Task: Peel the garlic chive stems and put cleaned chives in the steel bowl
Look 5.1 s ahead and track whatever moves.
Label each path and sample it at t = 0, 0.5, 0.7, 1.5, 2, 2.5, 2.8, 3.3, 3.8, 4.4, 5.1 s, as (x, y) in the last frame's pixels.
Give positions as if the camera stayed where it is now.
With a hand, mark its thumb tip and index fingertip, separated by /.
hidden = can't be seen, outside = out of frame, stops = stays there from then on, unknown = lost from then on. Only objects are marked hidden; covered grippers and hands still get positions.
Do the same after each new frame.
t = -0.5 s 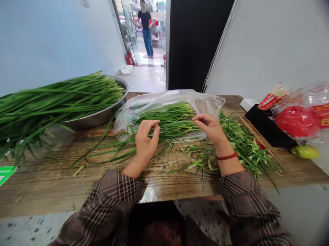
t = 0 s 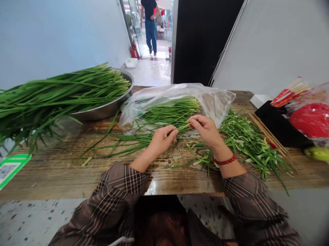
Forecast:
small bunch of garlic chives: (175, 132) (175, 129) (176, 129) (177, 129) (178, 133) (163, 120) (159, 122) (165, 127) (162, 124) (172, 128) (157, 115)
left hand: (178, 131)/(177, 139) (174, 130)/(173, 136) (175, 131)/(176, 133) (173, 129)/(171, 136) (178, 133)/(176, 135) (165, 122)/(165, 125) (164, 121)/(166, 126) (170, 126)/(172, 127) (167, 123)/(171, 125) (175, 129)/(174, 135) (159, 115)/(160, 122)
right hand: (191, 120)/(188, 123) (199, 122)/(193, 116) (198, 127)/(196, 133) (196, 125)/(193, 130) (193, 120)/(193, 124) (179, 137)/(179, 138) (180, 136)/(178, 137) (198, 125)/(196, 125) (195, 122)/(194, 125) (190, 123)/(186, 117) (184, 132)/(180, 128)

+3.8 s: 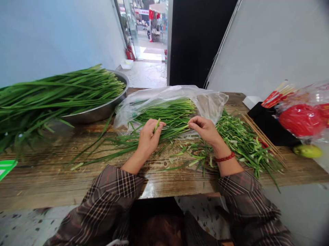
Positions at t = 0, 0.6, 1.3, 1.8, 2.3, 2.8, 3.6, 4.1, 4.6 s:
small bunch of garlic chives: (157, 126) (168, 130) (152, 117) (169, 134) (168, 133) (169, 137) (170, 138) (159, 126) (154, 124)
left hand: (162, 125)/(166, 126) (171, 130)/(170, 137) (153, 117)/(154, 124) (171, 134)/(168, 138) (169, 134)/(167, 139) (171, 137)/(170, 140) (169, 140)/(172, 141) (163, 127)/(162, 130) (159, 123)/(161, 125)
right hand: (190, 124)/(189, 126) (185, 125)/(181, 119) (180, 134)/(176, 130) (178, 131)/(179, 116) (191, 124)/(190, 114) (178, 133)/(179, 117) (183, 127)/(185, 131) (186, 135)/(183, 136) (186, 131)/(185, 131)

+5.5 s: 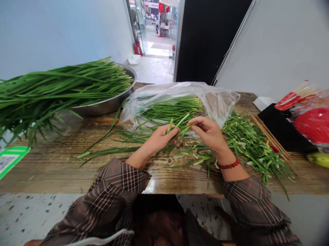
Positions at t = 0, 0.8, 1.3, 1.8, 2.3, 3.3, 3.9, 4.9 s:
small bunch of garlic chives: (173, 128) (170, 129) (171, 128) (172, 130) (175, 133) (160, 116) (154, 116) (172, 128)
left hand: (181, 130)/(179, 136) (175, 129)/(171, 134) (176, 130)/(171, 134) (176, 132)/(175, 134) (175, 133)/(175, 132) (160, 119)/(158, 113) (160, 115)/(163, 116) (176, 131)/(172, 134)
right hand: (191, 127)/(188, 125) (193, 126)/(191, 123) (193, 125)/(194, 108) (188, 131)/(187, 130) (187, 123)/(187, 126) (192, 127)/(189, 125) (194, 123)/(193, 127) (195, 125)/(190, 119)

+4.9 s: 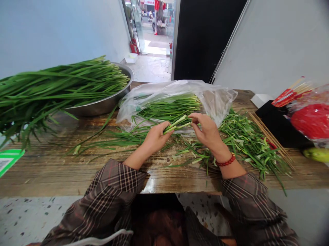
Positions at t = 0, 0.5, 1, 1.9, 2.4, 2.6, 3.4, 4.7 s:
small bunch of garlic chives: (170, 128) (170, 128) (172, 130) (154, 117) (152, 116) (156, 119) (168, 127) (172, 133)
left hand: (174, 130)/(170, 134) (173, 130)/(171, 135) (174, 133)/(171, 139) (160, 115)/(160, 120) (157, 114)/(159, 118) (163, 118)/(164, 123) (173, 129)/(169, 135) (174, 134)/(176, 132)
right hand: (193, 124)/(188, 118) (186, 129)/(187, 123) (187, 127)/(186, 122) (186, 126)/(184, 126) (195, 118)/(196, 117) (197, 116)/(197, 115) (182, 127)/(188, 110) (182, 131)/(182, 124)

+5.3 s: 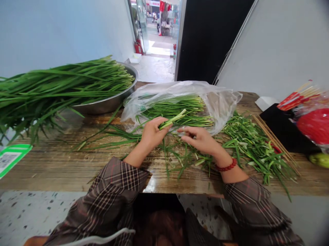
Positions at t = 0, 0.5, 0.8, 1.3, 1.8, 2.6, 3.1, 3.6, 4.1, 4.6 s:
small bunch of garlic chives: (167, 124) (169, 124) (143, 110) (146, 110) (150, 112) (165, 118) (168, 124) (169, 127) (173, 129) (163, 124)
pile of chive peelings: (249, 143) (249, 143) (249, 143) (249, 143) (255, 138) (256, 141) stops
left hand: (171, 124)/(170, 128) (173, 125)/(172, 128) (150, 109)/(151, 114) (151, 108)/(150, 114) (156, 112)/(155, 116) (169, 120)/(170, 123) (173, 126)/(172, 130) (174, 129)/(169, 137) (172, 131)/(174, 131) (169, 124)/(170, 125)
right hand: (183, 137)/(178, 134) (174, 139)/(174, 141) (191, 139)/(192, 138) (150, 181)/(144, 164) (232, 141)/(226, 135) (233, 167)/(225, 157) (239, 140)/(233, 134) (179, 128)/(178, 122) (192, 114)/(191, 120) (213, 116)/(207, 111)

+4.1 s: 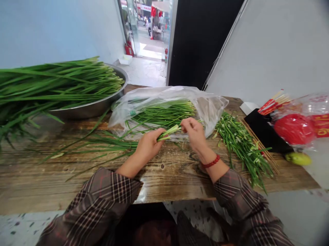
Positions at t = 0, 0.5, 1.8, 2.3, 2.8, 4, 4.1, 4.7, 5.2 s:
small bunch of garlic chives: (164, 135) (154, 130) (165, 138) (162, 137) (142, 124) (163, 137) (157, 131) (152, 127) (166, 136)
left hand: (164, 136)/(166, 136) (161, 130)/(161, 131) (172, 139)/(167, 145) (170, 137)/(163, 145) (150, 124)/(148, 127) (164, 138)/(163, 143) (161, 132)/(159, 138) (159, 127)/(159, 130) (174, 137)/(176, 137)
right hand: (183, 120)/(182, 126) (203, 121)/(198, 116) (182, 133)/(177, 134) (189, 125)/(188, 124) (183, 137)/(182, 138) (198, 121)/(194, 120) (208, 115)/(204, 114) (197, 122)/(194, 123) (186, 128)/(184, 133)

